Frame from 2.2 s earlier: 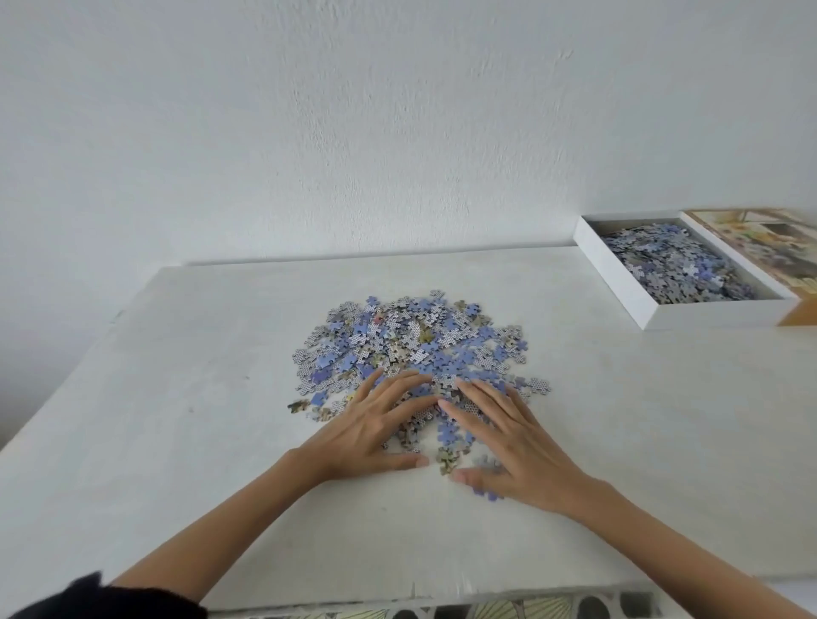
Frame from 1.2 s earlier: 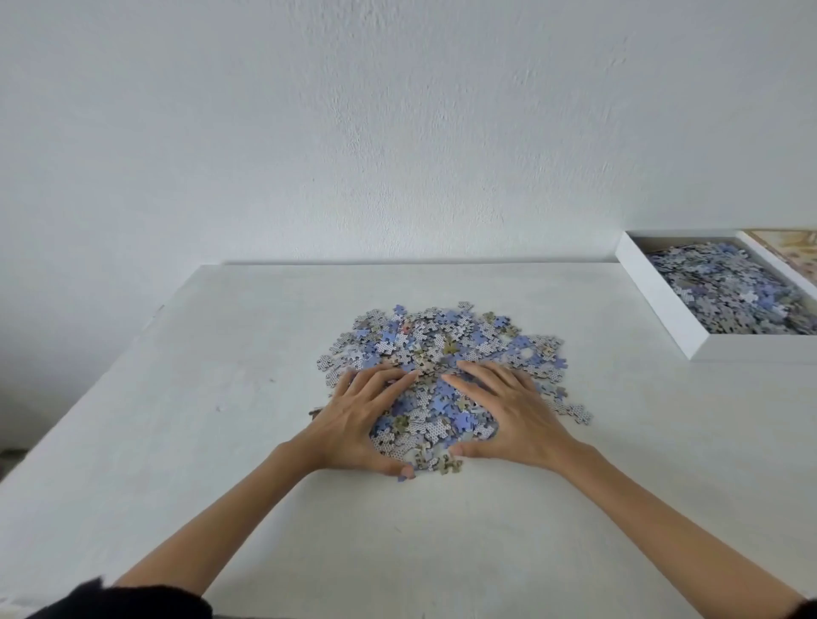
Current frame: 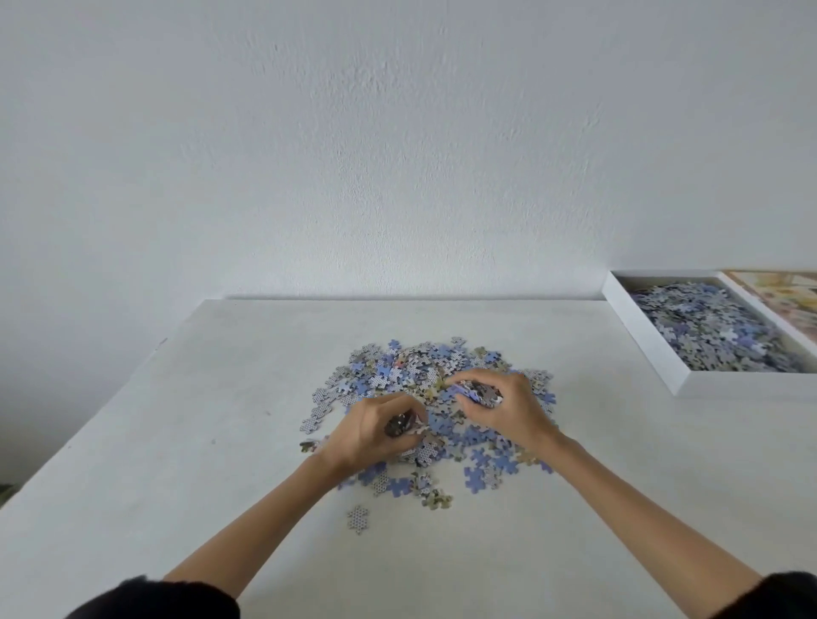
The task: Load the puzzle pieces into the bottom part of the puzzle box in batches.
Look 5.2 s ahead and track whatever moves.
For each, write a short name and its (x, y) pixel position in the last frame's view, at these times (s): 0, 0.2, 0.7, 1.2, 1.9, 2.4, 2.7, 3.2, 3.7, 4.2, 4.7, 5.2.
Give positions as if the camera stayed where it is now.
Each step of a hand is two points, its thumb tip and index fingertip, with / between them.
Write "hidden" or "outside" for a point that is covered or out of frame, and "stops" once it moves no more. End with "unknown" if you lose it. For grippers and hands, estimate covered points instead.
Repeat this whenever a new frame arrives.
handful of puzzle pieces: (401, 422) (435, 405) (582, 355) (701, 322) hidden hidden hidden hidden hidden hidden hidden hidden
handful of puzzle pieces: (477, 393) (511, 370) (644, 308) (720, 272) hidden hidden hidden hidden hidden hidden hidden hidden
left hand: (425, 427)/(427, 417) (453, 413)/(460, 402) (604, 360)/(600, 354) (716, 331)/(722, 323) (730, 348)/(735, 340) (744, 339)/(740, 337) (715, 324)/(711, 324) (572, 373)/(567, 370) (512, 394)/(513, 388) (408, 384)/(415, 383) (367, 390)/(356, 360) (353, 350)/(346, 331)
right hand: (454, 396)/(443, 379) (489, 375)/(479, 361) (620, 313)/(612, 306) (699, 277)/(691, 269) (693, 295)/(686, 292) (704, 288)/(693, 285) (684, 282)/(673, 276) (613, 351)/(598, 337) (570, 426)/(566, 387) (490, 424)/(506, 378) (497, 389)/(499, 367) (477, 351)/(486, 336)

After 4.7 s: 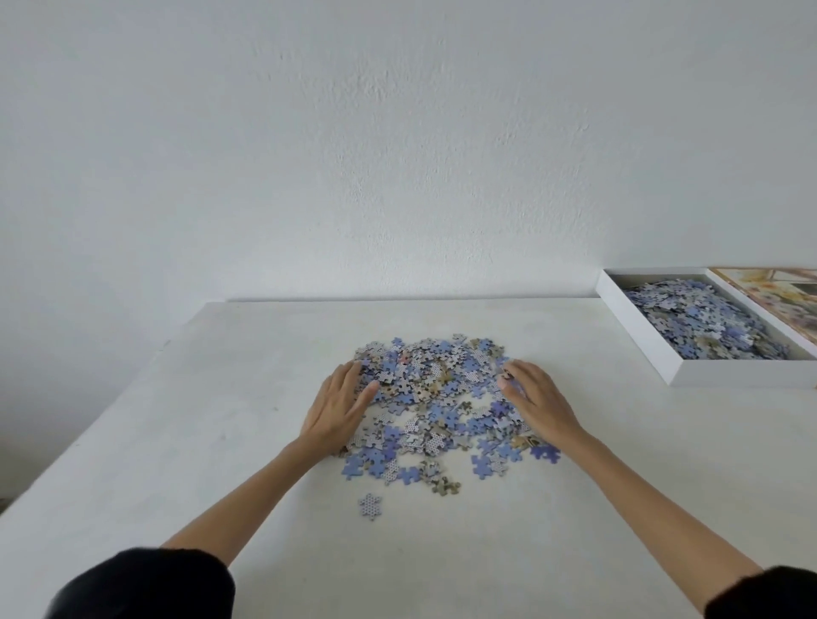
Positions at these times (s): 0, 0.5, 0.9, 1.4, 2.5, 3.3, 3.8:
left hand: (375, 382)/(361, 356) (361, 344)/(351, 329) (372, 341)/(373, 329) (421, 340)/(420, 338) (382, 466)/(376, 382) (415, 463)/(411, 379) (421, 472)/(415, 384)
right hand: (501, 379)/(501, 361) (479, 346)/(487, 332) (486, 336)/(478, 329) (457, 350)/(453, 342) (465, 465)/(476, 382) (459, 448)/(451, 386) (446, 457)/(428, 386)

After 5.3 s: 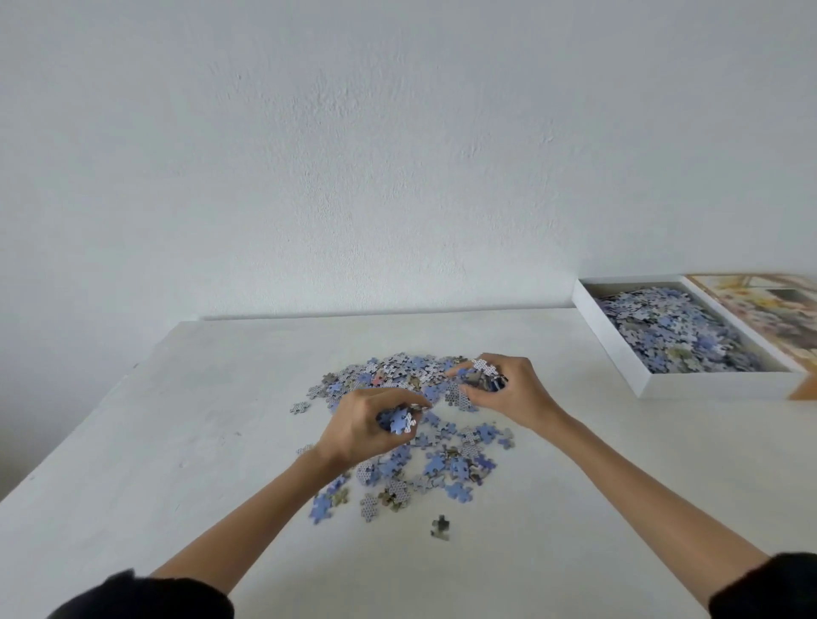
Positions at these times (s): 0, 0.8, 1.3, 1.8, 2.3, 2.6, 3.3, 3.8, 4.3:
handful of puzzle pieces: (400, 420) (626, 333) hidden hidden hidden hidden hidden hidden hidden
handful of puzzle pieces: (481, 375) (677, 288) hidden hidden hidden hidden hidden hidden hidden
left hand: (419, 417)/(428, 400) (639, 332)/(653, 320) (705, 347)/(694, 331) (719, 346)/(694, 339) (682, 282)/(689, 307) (656, 293)/(660, 310) (378, 385)/(372, 376) (352, 402)/(336, 369) (357, 409)/(341, 369)
right hand: (460, 389)/(459, 380) (652, 298)/(643, 286) (666, 294)/(658, 286) (671, 289)/(648, 296) (669, 289)/(654, 293) (651, 282)/(639, 280) (559, 372)/(563, 349) (482, 411)/(484, 374) (462, 408)/(475, 375)

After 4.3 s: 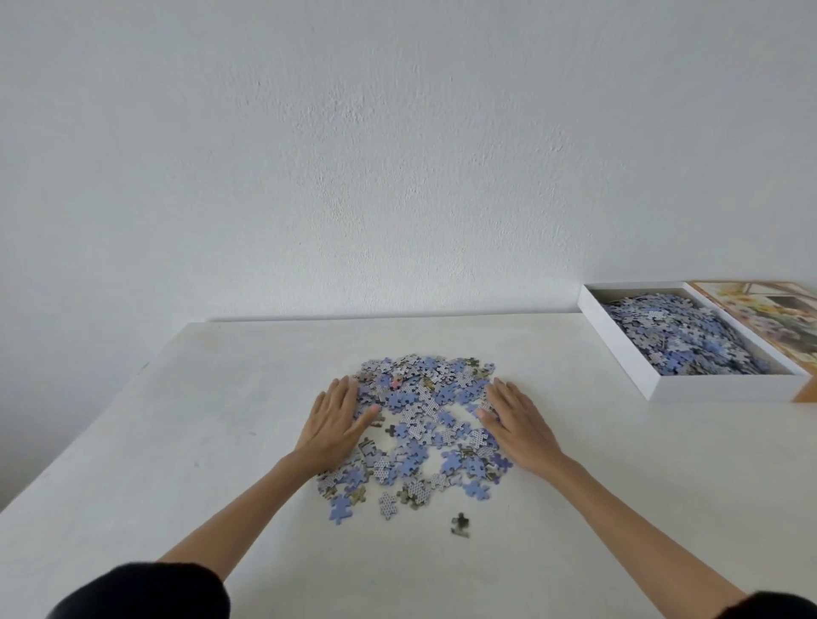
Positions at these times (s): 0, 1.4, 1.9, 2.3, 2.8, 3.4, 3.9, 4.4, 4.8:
pile of loose puzzle pieces: (419, 431) (419, 415) (423, 411) (424, 413) (426, 416) (427, 426) (425, 434) (425, 446) (431, 417)
handful of puzzle pieces: hidden hidden hidden hidden hidden hidden hidden (442, 387) (459, 367)
left hand: (375, 407)/(354, 369) (399, 482)/(389, 392) (415, 479)/(400, 383) (382, 366)/(371, 334) (395, 337)/(401, 337) (412, 406)/(414, 364) (414, 422)/(396, 351) (407, 405)/(404, 384) (416, 389)/(414, 372)
right hand: (479, 406)/(487, 375) (446, 493)/(452, 399) (447, 485)/(454, 389) (465, 381)/(461, 347) (436, 334)/(426, 335) (430, 403)/(419, 353) (422, 423)/(415, 353) (425, 402)/(420, 380) (439, 379)/(433, 363)

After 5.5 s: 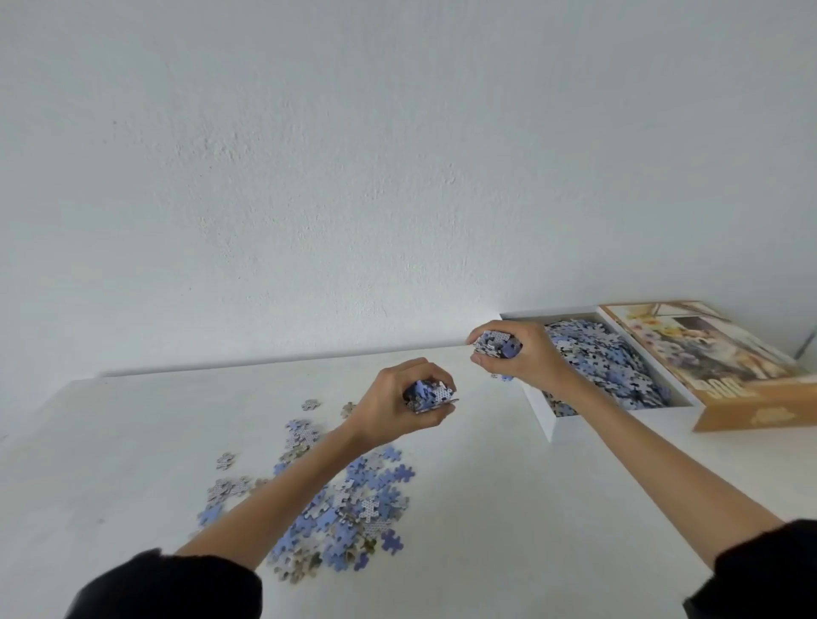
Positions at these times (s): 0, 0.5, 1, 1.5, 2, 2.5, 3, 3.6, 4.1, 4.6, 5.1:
pile of loose puzzle pieces: (325, 500) (325, 500) (325, 500) (325, 500) (325, 500) (325, 500) (309, 506) (318, 508) (306, 511) (303, 503) (315, 504)
handful of puzzle pieces: (429, 396) (580, 348) hidden hidden hidden hidden hidden hidden hidden hidden hidden
handful of puzzle pieces: (497, 345) (601, 315) hidden hidden hidden hidden hidden hidden hidden hidden hidden
left hand: (451, 405)/(450, 386) (601, 359)/(599, 341) (616, 366)/(592, 357) (607, 351)/(599, 353) (527, 373)/(529, 367) (298, 431)/(301, 426) (261, 470)/(271, 425) (310, 422)/(325, 398) (229, 560)/(253, 447) (282, 580)/(276, 445) (308, 550)/(309, 485)
right hand: (472, 357)/(469, 347) (578, 328)/(574, 316) (575, 320)/(560, 322) (587, 317)/(568, 318) (511, 324)/(497, 321) (369, 418)/(360, 397) (325, 451)/(330, 416) (328, 434)/(330, 414) (346, 526)/(348, 439) (315, 579)/(326, 446) (305, 525)/(316, 466)

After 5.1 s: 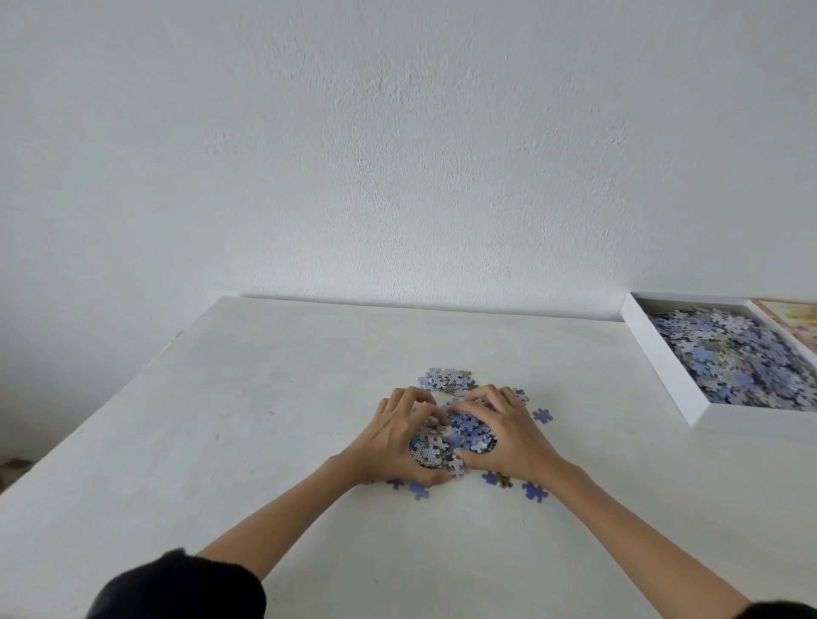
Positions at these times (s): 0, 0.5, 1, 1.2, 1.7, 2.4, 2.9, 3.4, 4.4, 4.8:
pile of loose puzzle pieces: (454, 437) (461, 438) (456, 441) (459, 445) (437, 392) stops
handful of puzzle pieces: hidden hidden (423, 445) (424, 443) (416, 425) (533, 373) (728, 345) hidden hidden hidden
handful of puzzle pieces: hidden hidden (481, 433) (477, 432) (485, 400) (598, 346) (766, 306) hidden hidden hidden
left hand: (454, 473)/(448, 419) (434, 505)/(438, 400) (446, 474)/(442, 402) (446, 462)/(440, 419) (436, 426)/(444, 417) (564, 378)/(556, 373) (763, 357)/(758, 352) (780, 390)/(770, 364) (749, 347)/(716, 331) (756, 331)/(723, 323)
right hand: (451, 451)/(450, 404) (488, 454)/(476, 387) (464, 464)/(465, 412) (463, 455)/(456, 415) (463, 412)/(463, 390) (575, 354)/(568, 344) (739, 312)/(734, 299) (744, 322)/(725, 307) (733, 329)/(717, 315) (745, 320)/(730, 316)

